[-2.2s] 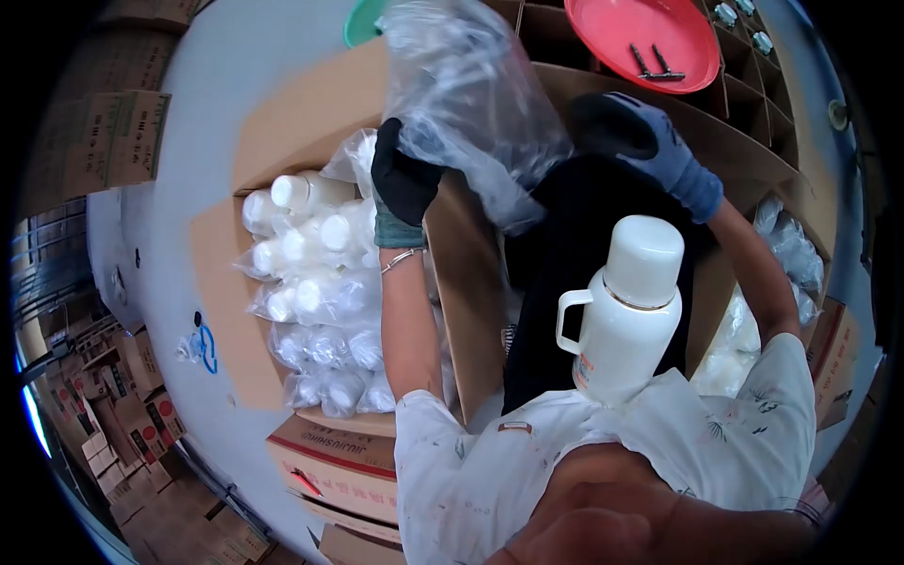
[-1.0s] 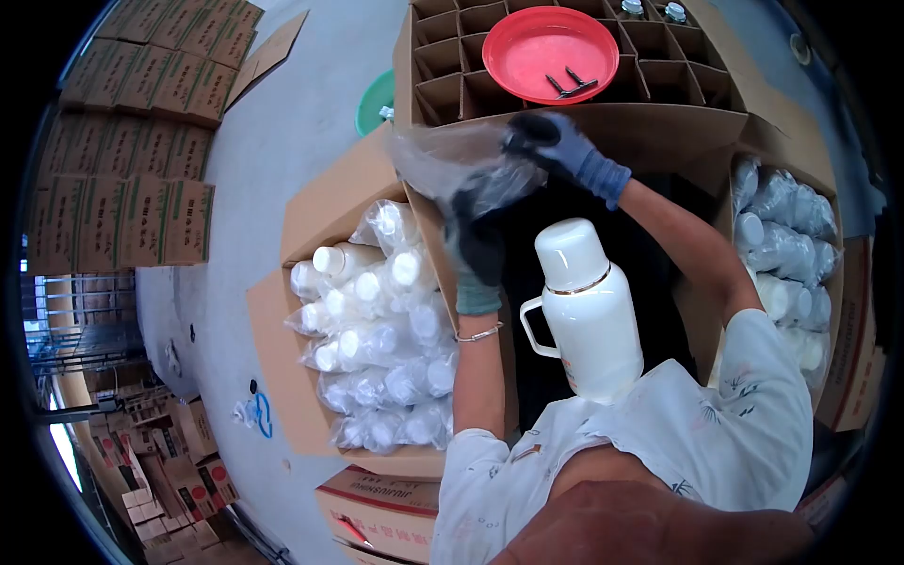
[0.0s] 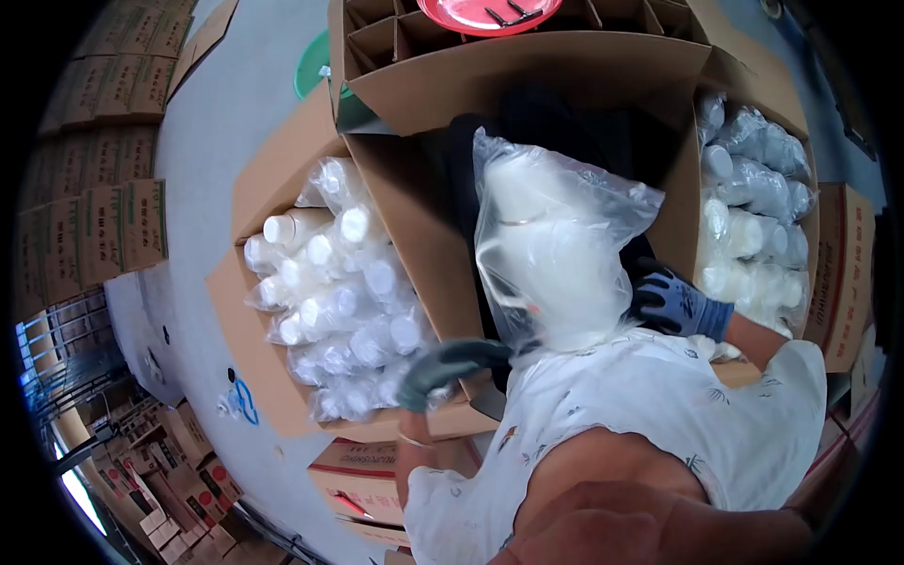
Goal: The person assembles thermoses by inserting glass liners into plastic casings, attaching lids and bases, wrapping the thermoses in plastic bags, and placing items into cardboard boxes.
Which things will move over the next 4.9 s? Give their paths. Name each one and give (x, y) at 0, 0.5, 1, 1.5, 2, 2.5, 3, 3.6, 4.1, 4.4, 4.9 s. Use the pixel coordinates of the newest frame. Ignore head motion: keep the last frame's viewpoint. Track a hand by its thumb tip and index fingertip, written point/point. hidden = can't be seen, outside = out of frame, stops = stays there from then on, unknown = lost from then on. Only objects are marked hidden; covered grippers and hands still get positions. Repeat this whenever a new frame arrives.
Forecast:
white thermos with handle: (554, 261) (398, 267) (286, 216) (301, 205) stops
clear plastic bag: (558, 240) (389, 273) (285, 214) (296, 205) stops
white thermos casing with handle: (297, 227) (297, 227) (290, 232) (284, 236) (266, 231) (414, 202) (434, 190) (535, 94) (480, 133) (468, 126) (501, 183)
white cup lid: (278, 229) (278, 229) (278, 231) (277, 232) (253, 229) (294, 125) outside outside stops
white round thermos base: hidden hidden hidden hidden hidden hidden (539, 182) (599, 26) (553, 94) (484, 45) (483, 90)
left hand: (476, 352)/(489, 329) (369, 310)/(373, 292) (314, 214)/(313, 217) (278, 247)/(279, 253) (269, 254)/(266, 255) (337, 217)/(329, 184) (407, 241)/(397, 225) (455, 203)/(392, 157) (387, 192)/(377, 171) (494, 228)/(456, 185) (516, 283)/(516, 258)
right hand: (649, 323)/(638, 311) (548, 306)/(507, 266) (430, 205)/(399, 177) (424, 194)/(403, 170) (429, 194)/(408, 170) (346, 208)/(255, 75) outside (617, 38)/(590, 40) (622, 68)/(600, 55) (633, 77)/(594, 21) (547, 93)/(519, 74)

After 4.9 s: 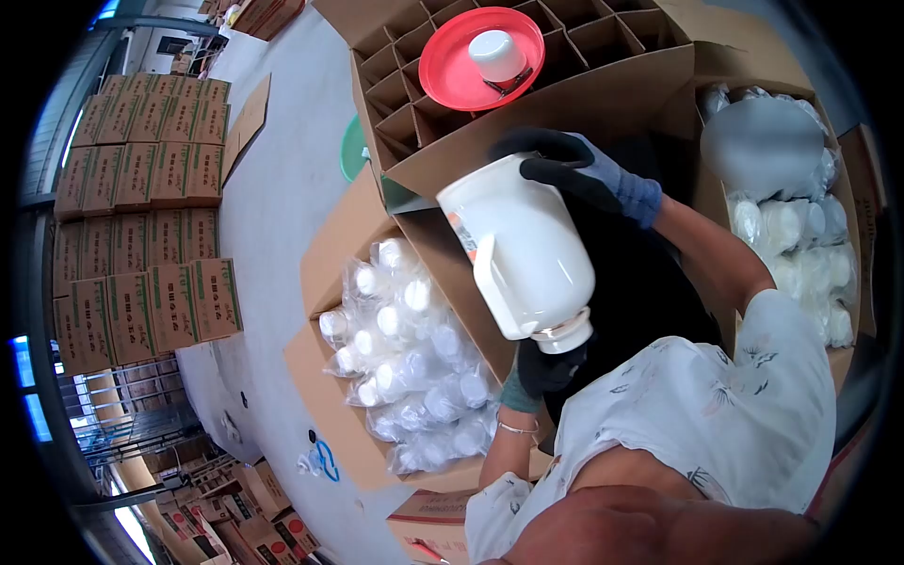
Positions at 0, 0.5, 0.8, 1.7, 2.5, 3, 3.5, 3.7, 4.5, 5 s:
white thermos casing with handle: (520, 251) (565, 288) (575, 286) (581, 294) (583, 299) (571, 294) stops
white round thermos base: (487, 172) (537, 246) (560, 242) (566, 262) (571, 272) (550, 254) (446, 178) (460, 180) (400, 128) (400, 135)
left hand: (554, 333)/(554, 310) (446, 265)/(435, 245) (491, 230)/(502, 200) (499, 270)/(511, 259) (555, 298)/(540, 247) (506, 282)/(484, 246) (438, 217)/(437, 181) (531, 211)/(466, 170) (424, 134)/(398, 118) (486, 114)/(439, 76)
right hand: (525, 174)/(504, 159) (586, 175)/(576, 143) (580, 211)/(566, 204) (605, 303)/(587, 279) (613, 290)/(585, 224) (608, 250)/(584, 192) (488, 216)/(441, 181) (480, 180)/(457, 157) outside outside

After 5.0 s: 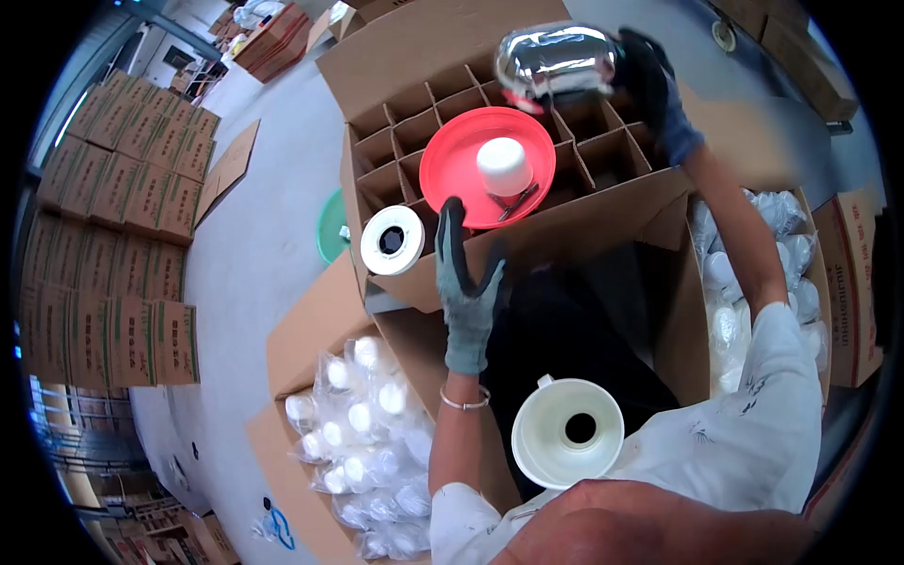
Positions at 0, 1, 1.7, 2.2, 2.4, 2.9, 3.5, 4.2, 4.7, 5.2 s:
white thermos casing with handle: (568, 432) (568, 432) (503, 461) (492, 417) (501, 407) (549, 419) (557, 415) stops
white round thermos base: (393, 240) (393, 240) (393, 240) (393, 240) (393, 240) (393, 240) (447, 280) (465, 305) (452, 307) (456, 300)
silver glass liner: (558, 65) (482, 376) (548, 448) (504, 370) (540, 350) (537, 401) (547, 409) stops
left hand: (501, 254)/(458, 207) (450, 384)/(403, 324) (498, 473)/(469, 451) (499, 429)/(477, 408) (486, 423)/(464, 403) (536, 408)/(523, 392) (410, 325)/(432, 289) (438, 382)/(462, 328) (430, 400)/(444, 340) (563, 421)/(515, 382)
right hand: (638, 41)/(622, 37) (561, 401)/(553, 350) (588, 503)/(536, 453) (539, 468)/(510, 396) (570, 451)/(548, 371) (605, 372)/(594, 354) (485, 329)/(434, 323) (513, 351)/(482, 341) (499, 356)/(480, 304) (487, 386)/(456, 316)

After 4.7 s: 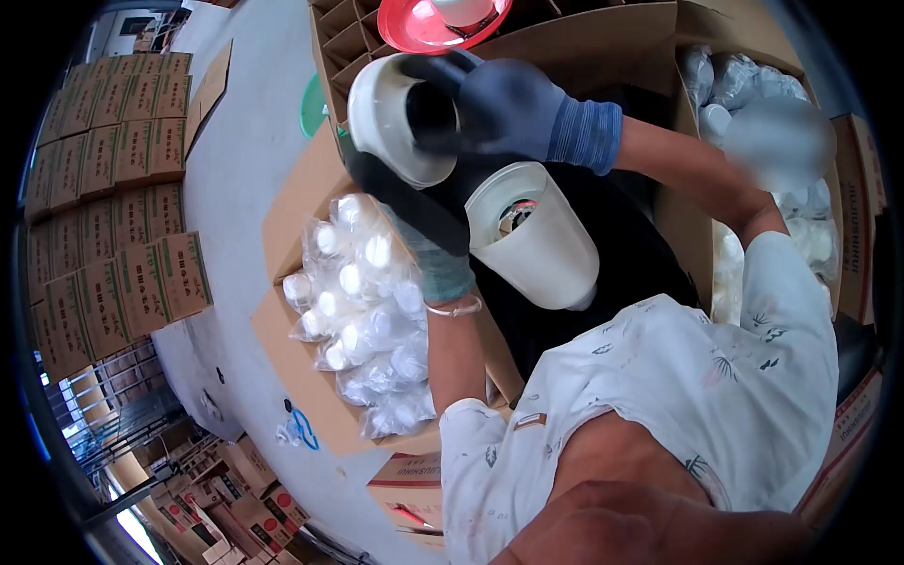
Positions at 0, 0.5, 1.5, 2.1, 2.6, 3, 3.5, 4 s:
white thermos casing with handle: (534, 237) (534, 237) (553, 257) (597, 286) (585, 193) (573, 183) (562, 179) (445, 181)
white round thermos base: (407, 120) (396, 98) (520, 227) (650, 247) (638, 144) (625, 130) (606, 121) (454, 121)
left hand: (355, 173)/(378, 124) (490, 159)/(411, 97) (532, 267)/(504, 213) (530, 263)/(539, 256) (531, 208)/(533, 168) (503, 162)/(507, 149) (489, 152)/(489, 148) (367, 196)/(383, 183)
right hand: (434, 130)/(406, 76) (406, 139)/(360, 64) (501, 235)/(459, 215) (654, 238)/(639, 195) (630, 137)/(609, 110) (641, 124)/(604, 68) (635, 128)/(584, 71) (471, 6)/outside

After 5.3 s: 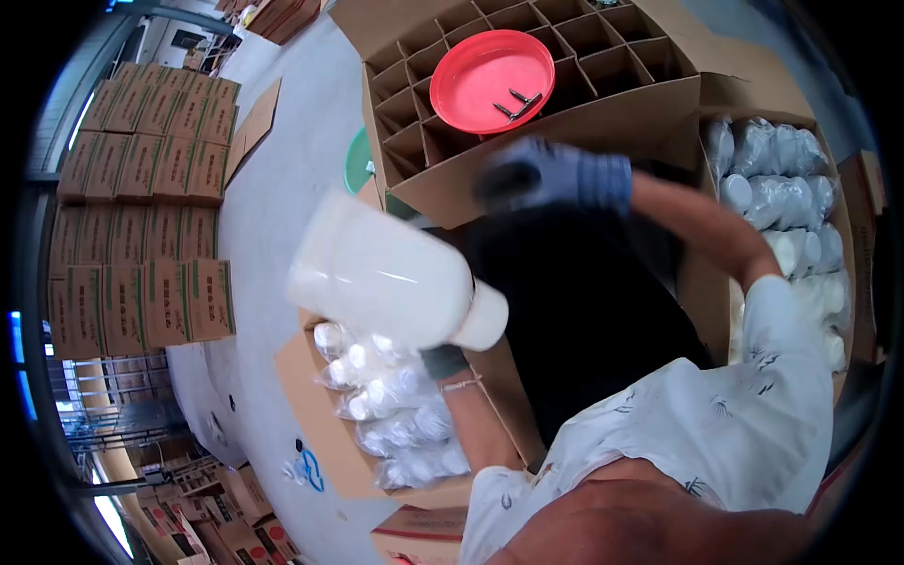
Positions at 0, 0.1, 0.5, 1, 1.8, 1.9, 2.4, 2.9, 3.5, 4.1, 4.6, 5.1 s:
white thermos casing with handle: (388, 275) (413, 291) (473, 290) (483, 294) (489, 260) (483, 263) (585, 327) stops
white cup lid: (482, 316) (474, 343) hidden hidden hidden hidden (548, 266) stops
white round thermos base: (311, 247) (373, 260) (475, 252) (482, 262) (532, 223) (534, 235) hidden hidden hidden hidden hidden hidden
two-pronged metal tool: (518, 106) (514, 106) (499, 105) (496, 202) (541, 181) (546, 193) (518, 77) stops
clear plastic bag: (332, 339) (332, 339) (332, 339) (332, 339) (332, 339) (332, 339) (332, 339) (327, 334) (308, 284) (414, 161) (469, 217) (569, 319)
left hand: (415, 308)/(427, 285) (400, 321)/(416, 298) (409, 302)/(429, 291) (429, 298)/(437, 287) (430, 295)/(428, 278) (414, 286)/(413, 271) (463, 324)/(462, 305) (328, 323)/(321, 332) (349, 280)/(336, 262) (448, 241)/(387, 216) (433, 286)/(436, 255) (545, 418)/(551, 399)
right hand: (500, 214)/(480, 189) (497, 121)/(466, 100) (507, 110)/(490, 104) (509, 175)/(481, 146) (529, 199)/(524, 208) (540, 175)/(525, 177) (515, 65)/(498, 57) (505, 193)/(493, 186) (415, 216)/(394, 187) (393, 65)/(381, 85) (525, 173)/(517, 158) (642, 337)/(638, 325)

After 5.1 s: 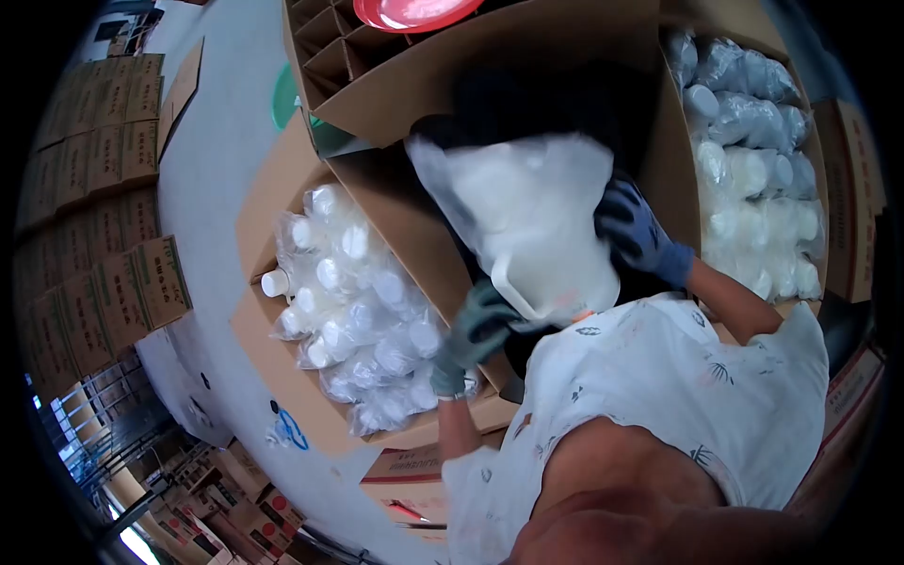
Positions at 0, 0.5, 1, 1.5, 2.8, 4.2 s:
white thermos casing with handle: (544, 254) (500, 265) (435, 320) (286, 292) (280, 267) (280, 267)
white cup lid: (497, 191) (440, 216) (370, 337) (268, 300) (273, 266) (273, 266)
clear plastic bag: (525, 226) (476, 267) (420, 331) (282, 293) (277, 267) (277, 267)
white thermos casing with handle: (285, 284) (285, 284) (285, 284) hidden (222, 285) (461, 135)
white cup lid: (274, 284) (274, 284) (274, 284) hidden (207, 283) outside
left hand: (512, 340)/(515, 318) (440, 319)/(445, 309) (455, 365)/(445, 345) (300, 276)/(304, 280) (233, 311)/(221, 311) (437, 216)/(427, 193)
right hand: (611, 243)/(605, 229) (603, 287)/(580, 262) (454, 285)/(441, 277) (375, 248)/(348, 247) (376, 221)/(339, 215) (513, 20)/outside

